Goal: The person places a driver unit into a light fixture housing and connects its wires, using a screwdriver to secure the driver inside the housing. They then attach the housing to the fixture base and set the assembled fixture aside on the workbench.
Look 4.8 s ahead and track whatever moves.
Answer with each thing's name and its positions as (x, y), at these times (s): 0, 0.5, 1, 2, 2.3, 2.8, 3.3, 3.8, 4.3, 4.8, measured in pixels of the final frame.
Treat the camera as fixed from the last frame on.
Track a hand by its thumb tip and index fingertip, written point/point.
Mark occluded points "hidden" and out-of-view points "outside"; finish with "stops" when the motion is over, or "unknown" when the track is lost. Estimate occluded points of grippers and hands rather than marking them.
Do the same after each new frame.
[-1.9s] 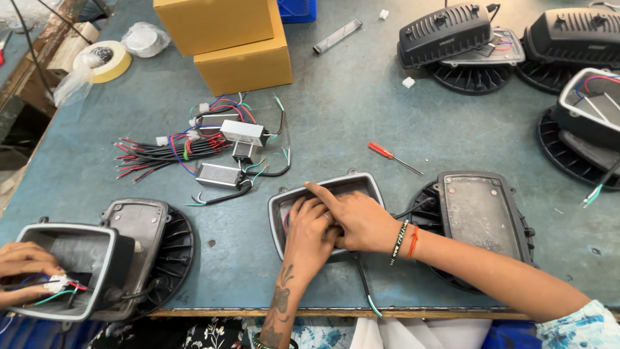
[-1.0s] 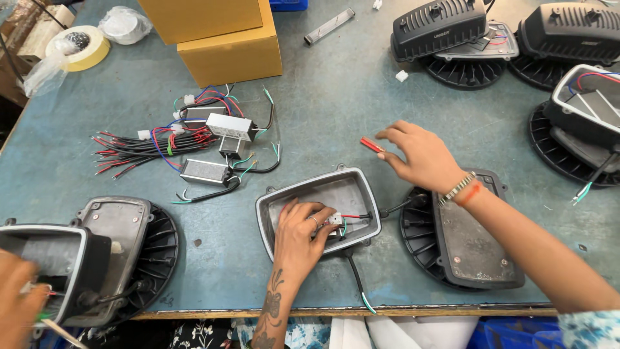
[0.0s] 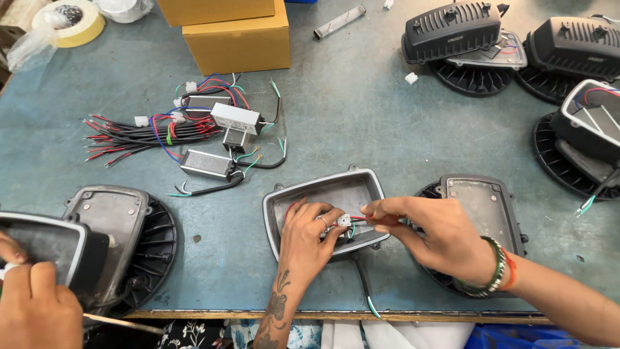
red-handled screwdriver: (373, 220) (369, 213) (357, 214) (358, 217) (358, 217) (360, 218) (370, 213) (366, 208) hidden hidden
right hand: (382, 225)/(376, 207) (378, 219)/(373, 200) (350, 220)/(356, 206) (371, 225)/(380, 212) (374, 224)/(366, 208) (371, 222)/(384, 213) (375, 208)/(388, 199) (390, 209)/(390, 199) (377, 226)/(371, 217) (373, 223)/(371, 213)

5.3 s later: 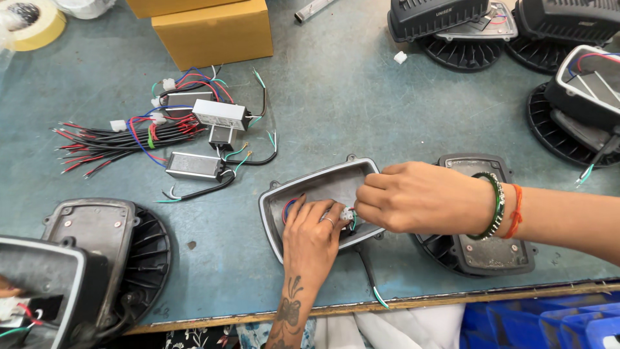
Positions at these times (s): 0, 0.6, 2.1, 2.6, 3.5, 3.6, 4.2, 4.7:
red-handled screwdriver: hidden (356, 208) (355, 191) (354, 200) (355, 204) (354, 204) (343, 208) (344, 204)
white wire connector: (347, 213) (346, 216) (337, 212) (334, 213) (329, 218) (329, 218) (325, 222) (324, 224)
left hand: (345, 220)/(340, 206) (340, 225)/(338, 208) (336, 220)/(332, 204) (332, 221)/(330, 206) (322, 225)/(325, 208) (322, 225)/(325, 208) (318, 229)/(322, 212) (317, 233)/(323, 215)
right hand: (385, 217)/(385, 208) (361, 215)/(369, 206) (358, 212)/(352, 204) (365, 218)/(349, 212) (360, 225)/(352, 213) (360, 225)/(352, 213) (356, 227)/(354, 214) (356, 228)/(354, 220)

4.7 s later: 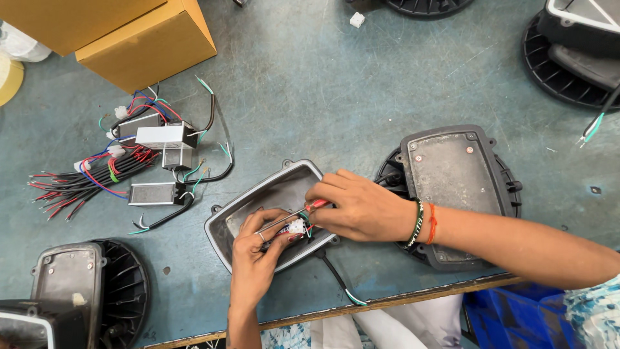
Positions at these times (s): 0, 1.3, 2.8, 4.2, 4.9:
red-handled screwdriver: (306, 207) (305, 216) (314, 199) (316, 217) (312, 217)
white wire connector: (295, 227) (294, 226) (300, 217) (310, 211) (308, 214)
left hand: (289, 237)/(293, 218) (287, 236)/(289, 217) (301, 226)/(294, 210) (313, 220)/(304, 205) (312, 219)/(304, 204)
right hand: (321, 231)/(319, 222) (323, 233)/(312, 225) (331, 208)/(317, 194) (353, 240)/(319, 222) (337, 233)/(314, 218)

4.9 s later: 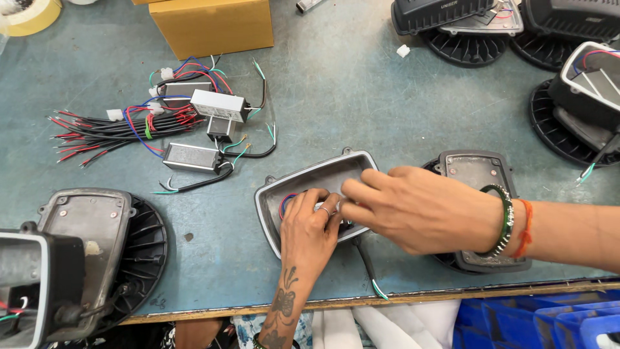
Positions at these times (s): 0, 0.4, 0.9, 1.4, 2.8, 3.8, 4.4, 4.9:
red-handled screwdriver: (359, 204) (355, 204) (355, 205) (364, 205) (368, 206) (368, 162) stops
left hand: (341, 212)/(336, 197) (345, 215)/(338, 198) (343, 214)/(336, 198) (344, 216)/(337, 201) (342, 215)/(336, 201) (307, 231)/(308, 203) (311, 225)/(313, 198) (322, 231)/(318, 186)
right hand: (381, 222)/(363, 204) (381, 221)/(387, 204) (389, 221)/(384, 208) (386, 209)/(394, 195) (395, 218)/(388, 205) (379, 171)/(367, 155) (375, 173)/(365, 154) (372, 172)/(364, 152)

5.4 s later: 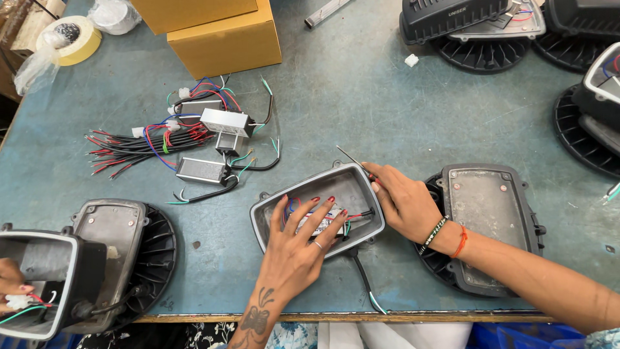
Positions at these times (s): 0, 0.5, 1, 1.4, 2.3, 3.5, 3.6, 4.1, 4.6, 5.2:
red-handled screwdriver: (366, 172) (368, 173) (369, 173) (382, 165) (363, 214) (375, 217) (375, 217) (366, 232) (372, 241) (375, 214)
white wire connector: (336, 215) (336, 215) (336, 215) (336, 215) (341, 217) (348, 223) (347, 223) (347, 225) (350, 230) (340, 223)
left hand: (332, 239)/(345, 213) (333, 237)/(341, 217) (332, 229)/(335, 221) (332, 224)/(333, 207) (342, 227)/(338, 212) (341, 238)/(344, 220) (342, 235)/(344, 220) (343, 237)/(343, 219) (341, 254)/(343, 225) (341, 233)/(336, 217)
right hand: (373, 185)/(365, 164) (374, 186)/(366, 166) (376, 186)/(367, 166) (387, 179)/(375, 161) (397, 234)/(372, 215) (408, 235)/(395, 222) (405, 230)/(392, 220) (401, 247)/(373, 225) (405, 266)/(380, 231) (377, 212)/(384, 223)

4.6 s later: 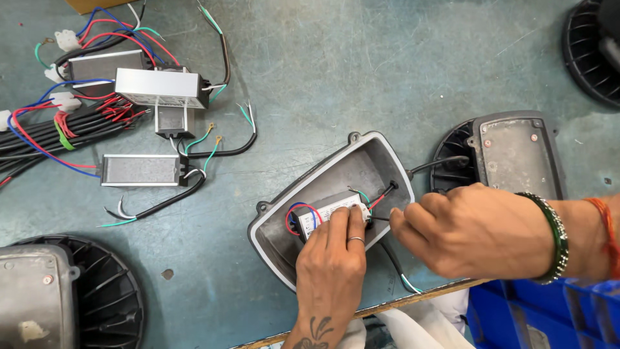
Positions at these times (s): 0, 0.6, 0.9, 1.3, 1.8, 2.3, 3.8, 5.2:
red-handled screwdriver: (391, 220) (389, 186) (419, 154) (378, 183) (354, 190) (364, 183) (369, 195) (379, 169)
white wire connector: (362, 210) (350, 204) (347, 202) (343, 202) (343, 202) (342, 198) (343, 205) (336, 196)
left hand: (354, 239)/(352, 206) (351, 215)/(343, 198) (345, 212)/(339, 194) (339, 214)/(335, 198) (317, 213)/(315, 200) (302, 212)/(295, 208) (339, 217)/(331, 197) (337, 207)/(331, 194)
right hand: (435, 244)/(401, 207) (393, 185)/(397, 193) (405, 170)/(406, 161) (367, 194)/(352, 176) (366, 197)/(357, 190) (370, 190)/(362, 182) (365, 201)/(358, 192) (372, 178)/(366, 166)

